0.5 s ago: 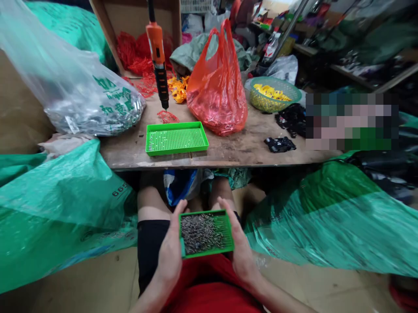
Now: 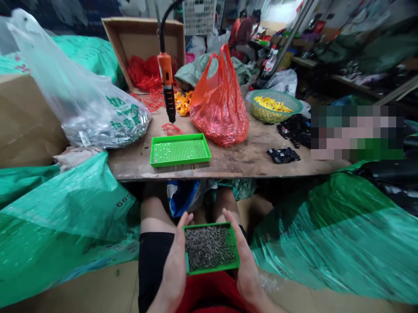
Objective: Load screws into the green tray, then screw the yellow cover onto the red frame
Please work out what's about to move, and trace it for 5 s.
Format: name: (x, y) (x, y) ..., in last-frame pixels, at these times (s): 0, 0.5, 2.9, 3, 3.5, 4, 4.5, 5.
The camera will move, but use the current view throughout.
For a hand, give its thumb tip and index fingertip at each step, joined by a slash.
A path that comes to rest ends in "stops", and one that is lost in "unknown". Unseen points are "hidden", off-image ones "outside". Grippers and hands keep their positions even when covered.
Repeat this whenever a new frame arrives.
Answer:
small green tray of screws: (210, 248) (209, 242) (209, 227) (214, 231) (217, 234) (222, 238) (206, 232) (206, 224)
right hand: (229, 235)/(222, 214) (225, 227)/(218, 207) (229, 217)/(221, 197) (231, 217)/(223, 197) (233, 222)/(227, 199) (242, 229)/(232, 201) (235, 231)/(229, 205) (219, 217)/(219, 193)

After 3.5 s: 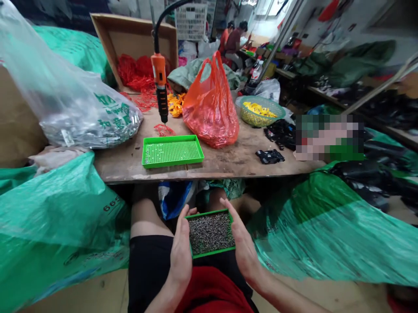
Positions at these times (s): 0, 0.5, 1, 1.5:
small green tray of screws: (211, 233) (215, 236) (200, 232) (200, 224)
right hand: (226, 219)/(219, 198) (234, 225)/(224, 200) (228, 228)/(221, 203) (212, 216)/(212, 193)

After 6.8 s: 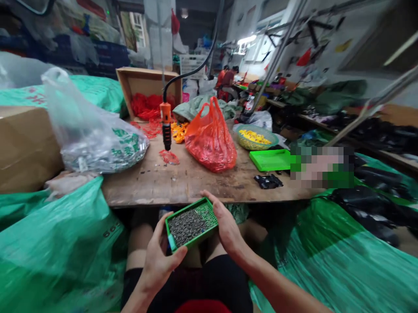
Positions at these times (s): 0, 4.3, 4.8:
small green tray of screws: (192, 224) (202, 257) (196, 246)
right hand: (213, 203)/(200, 194) (235, 268)/(223, 227) (223, 251)/(213, 216)

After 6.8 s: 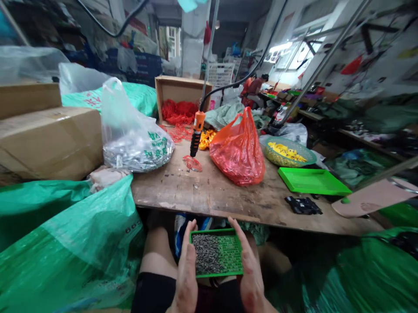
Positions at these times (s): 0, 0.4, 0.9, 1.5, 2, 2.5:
small green tray of screws: (217, 253) (210, 245) (211, 236) (200, 198) (198, 189) (196, 189)
left hand: (182, 240)/(186, 222) (182, 236)/(182, 218) (194, 211)/(190, 194) (177, 191)/(178, 186) (156, 201)/(166, 195) (145, 197)/(160, 194)
right hand: (240, 244)/(230, 218) (234, 241)/(225, 215) (218, 250)/(227, 212) (205, 210)/(209, 183) (200, 200)/(205, 178) (206, 192)/(207, 177)

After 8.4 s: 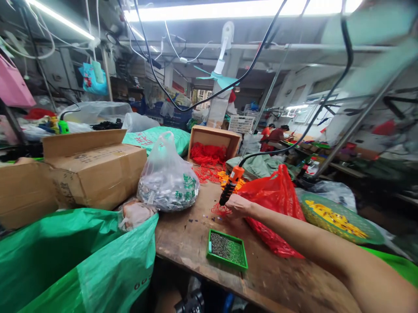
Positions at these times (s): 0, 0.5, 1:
red lattice frame: (221, 210) (257, 242) outside
right hand: (228, 214)/(222, 207) (252, 252)/(248, 238) outside/(226, 292)

